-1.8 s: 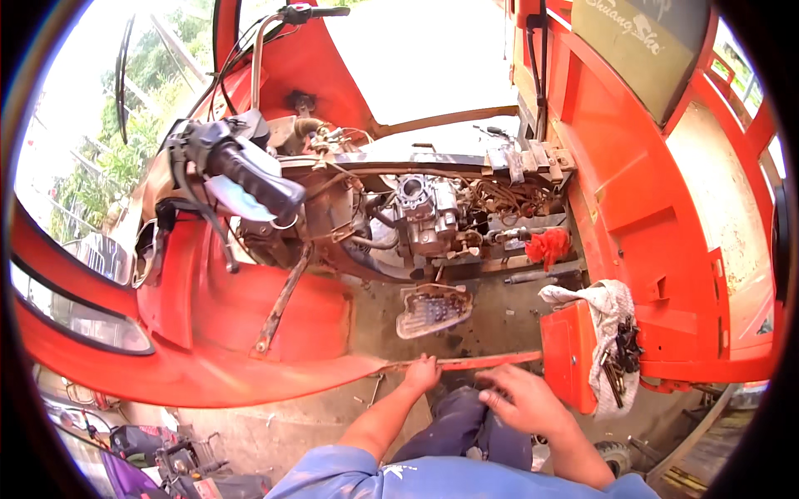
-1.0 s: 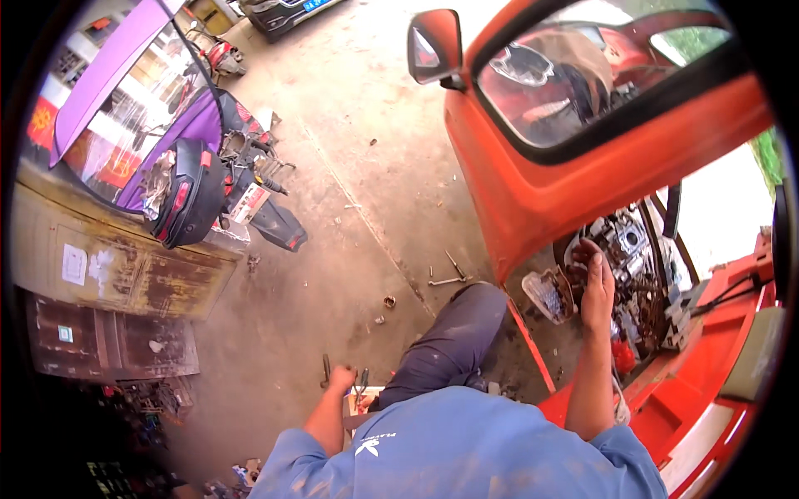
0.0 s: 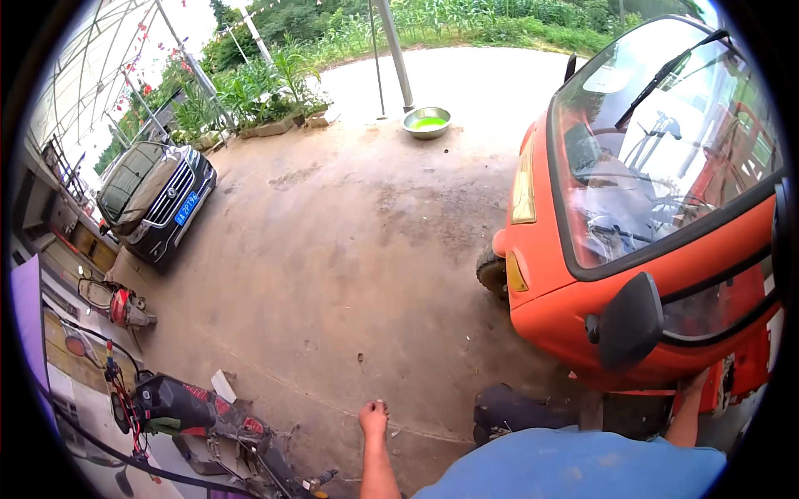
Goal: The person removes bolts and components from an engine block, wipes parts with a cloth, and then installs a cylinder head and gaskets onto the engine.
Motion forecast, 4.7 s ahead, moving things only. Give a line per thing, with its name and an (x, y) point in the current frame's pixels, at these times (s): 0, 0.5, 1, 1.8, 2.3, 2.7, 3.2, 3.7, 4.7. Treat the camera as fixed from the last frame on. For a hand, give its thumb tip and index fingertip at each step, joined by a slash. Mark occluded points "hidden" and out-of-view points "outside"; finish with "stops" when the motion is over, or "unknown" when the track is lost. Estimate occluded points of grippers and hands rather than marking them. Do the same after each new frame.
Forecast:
left hand: (378, 399)/(384, 404) (329, 374)/(331, 379) (337, 280)/(336, 285) (419, 147)/(417, 150) (457, 119)/(455, 119) (537, 96)/(536, 97) (556, 117)/(553, 117) (656, 160)/(654, 161) (707, 260)/(707, 263)
right hand: (703, 339)/(706, 336) (504, 378)/(509, 380) (472, 277)/(473, 285) (489, 178)/(489, 185) (495, 196)/(493, 201) (512, 179)/(510, 185) (602, 153)/(599, 156) (638, 185)/(635, 188) (661, 231)/(657, 227)

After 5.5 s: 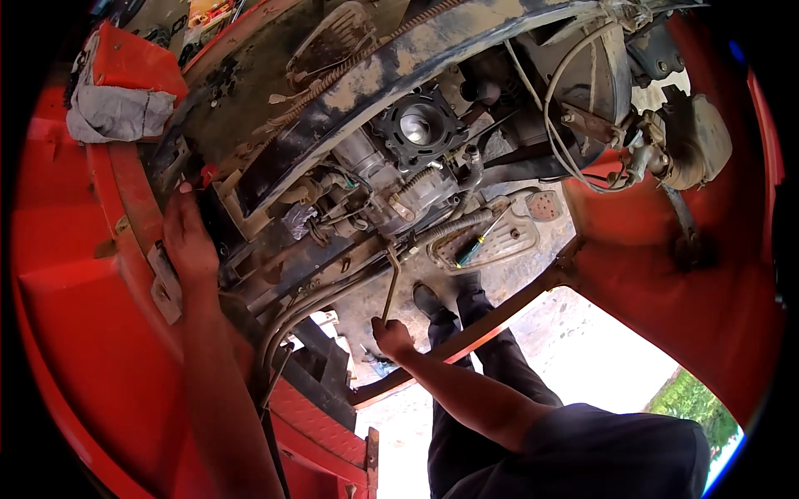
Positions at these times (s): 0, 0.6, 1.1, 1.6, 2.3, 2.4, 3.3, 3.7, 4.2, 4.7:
metal kick-start lever: (392, 286) (386, 288) (384, 286) (385, 289) (382, 287) (382, 287) (381, 286) (381, 286) (385, 289) (424, 275)
right hand: (372, 319)/(381, 336) (366, 318)/(372, 332) (362, 316)/(367, 329) (360, 322)/(368, 334) (358, 315)/(363, 328) (359, 316)/(363, 330) (356, 315)/(361, 329) (354, 310)/(359, 322) (353, 320)/(364, 340) (431, 309)/(443, 302)

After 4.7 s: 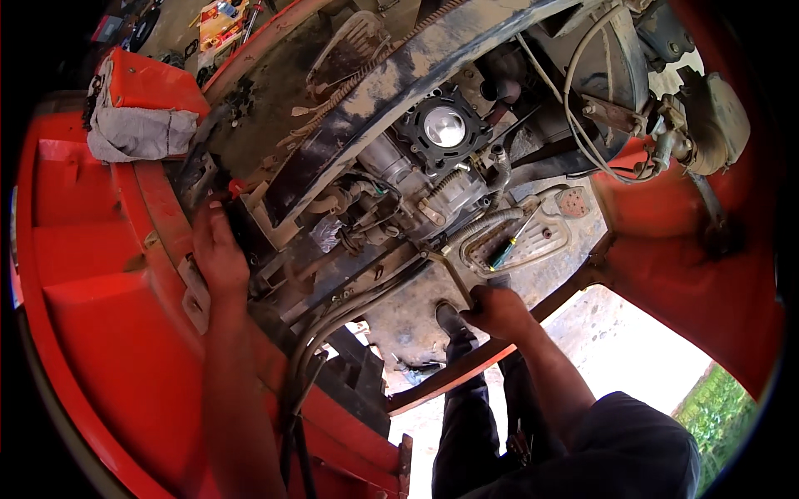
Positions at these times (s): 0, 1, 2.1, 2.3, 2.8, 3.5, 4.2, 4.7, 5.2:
metal kick-start lever: (457, 279) (472, 254) (472, 254) (472, 254) (472, 254) (472, 254) (472, 254) (472, 254) hidden
left hand: (212, 205)/(222, 194) (215, 204)/(224, 192) (215, 206)/(222, 194) (217, 207)/(223, 194) (218, 208)/(224, 196) (218, 207)/(224, 195) (225, 191)/(228, 185) (328, 291)/(317, 282) (489, 425)/(482, 416)
right hand: (465, 314)/(477, 306) (483, 184)/(466, 142) (459, 159)/(433, 118) (471, 164)/(435, 131) (474, 162)/(461, 136) (460, 162)/(455, 150) (540, 325)/(533, 319) (638, 400)/(637, 398) (636, 405)/(636, 400)

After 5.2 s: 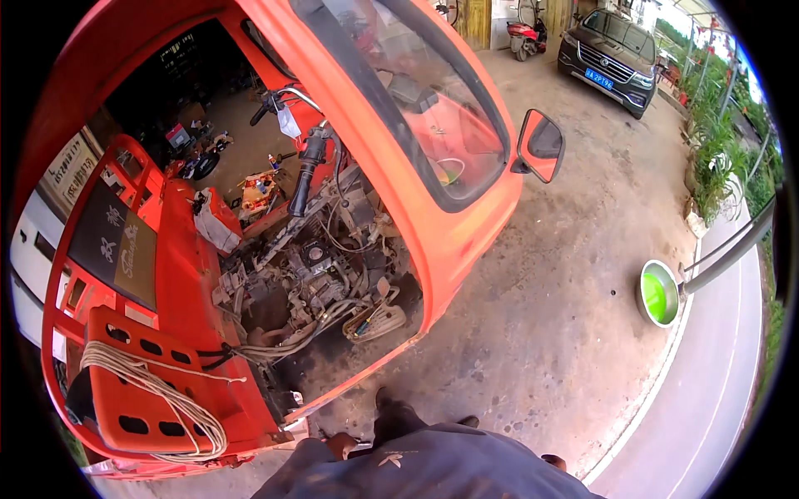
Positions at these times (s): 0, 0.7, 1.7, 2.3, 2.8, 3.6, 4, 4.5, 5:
left hand: (356, 449)/(353, 443) (479, 331)/(472, 337) (522, 208)/(518, 214) (478, 150)/(476, 155) (469, 172)/(470, 177) (370, 133)/(373, 140) (389, 118)/(394, 121) (313, 144)/(318, 145) (317, 142)/(321, 142)
right hand: (542, 462)/(543, 458) (599, 386)/(594, 388) (622, 196)/(621, 200) (574, 148)/(574, 151) (485, 106)/(486, 109) (353, 109)/(354, 110) (303, 118)/(303, 120) (251, 131)/(254, 130) (212, 169)/(210, 173)

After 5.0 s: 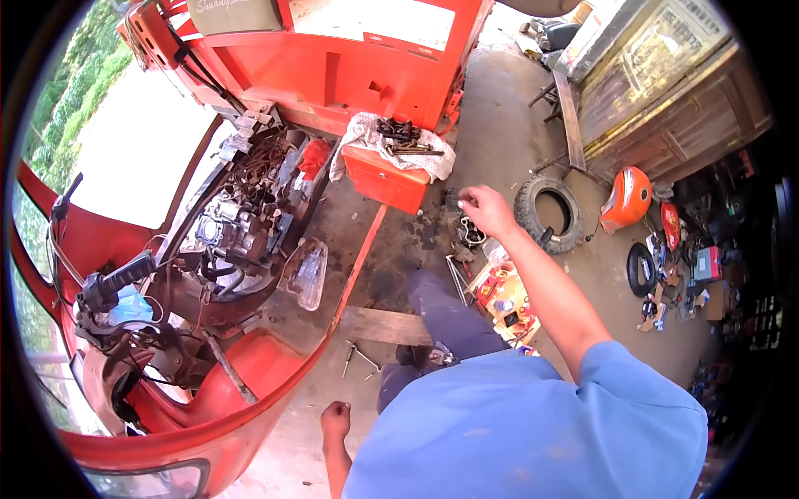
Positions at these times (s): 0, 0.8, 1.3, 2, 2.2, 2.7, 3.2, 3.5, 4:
thin steel push rod: (417, 151) (417, 156) (431, 139) (247, 186) (223, 230) (207, 257) (214, 254) (219, 252) (208, 242)
thin steel push rod: (421, 153) (419, 154) (431, 135) (246, 177) (219, 147) (192, 175) (174, 196) (164, 209) hidden
left hand: (348, 405)/(345, 408) (346, 348)/(345, 355) (360, 279)/(355, 281) (264, 203)/(270, 206) (233, 237)/(240, 236) (217, 254)/(217, 257) (214, 257)/(202, 265) (230, 263)/(225, 270) (222, 249)/(214, 250)
right hand: (463, 206)/(464, 198) (445, 169)/(443, 161) (465, 147)/(460, 141) (256, 186)/(256, 191) (222, 124)/(225, 134) (146, 179)/(149, 182) (142, 205)/(146, 205) (156, 186)/(161, 188) (160, 188)/(164, 189)

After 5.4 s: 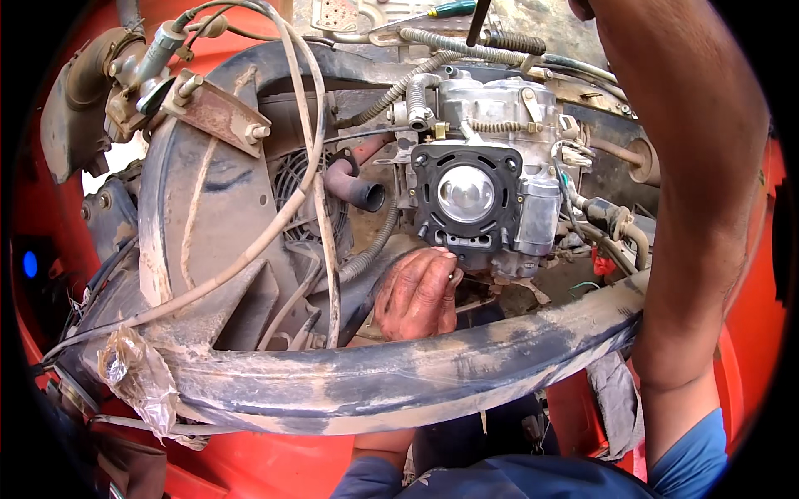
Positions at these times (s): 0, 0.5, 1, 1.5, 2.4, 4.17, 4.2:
thin steel push rod: (448, 258) (430, 266) (456, 280) (468, 268) (466, 261) stops
thin steel push rod: (479, 20) (480, 18) (476, 29) (472, 40) (419, 100) (446, 265) (445, 265)
left hand: (449, 270)/(447, 252) (426, 284)/(418, 274) (452, 302)/(438, 282) (471, 275)/(463, 259) (457, 274)/(441, 254) (443, 264)/(443, 239) (442, 265)/(443, 239)

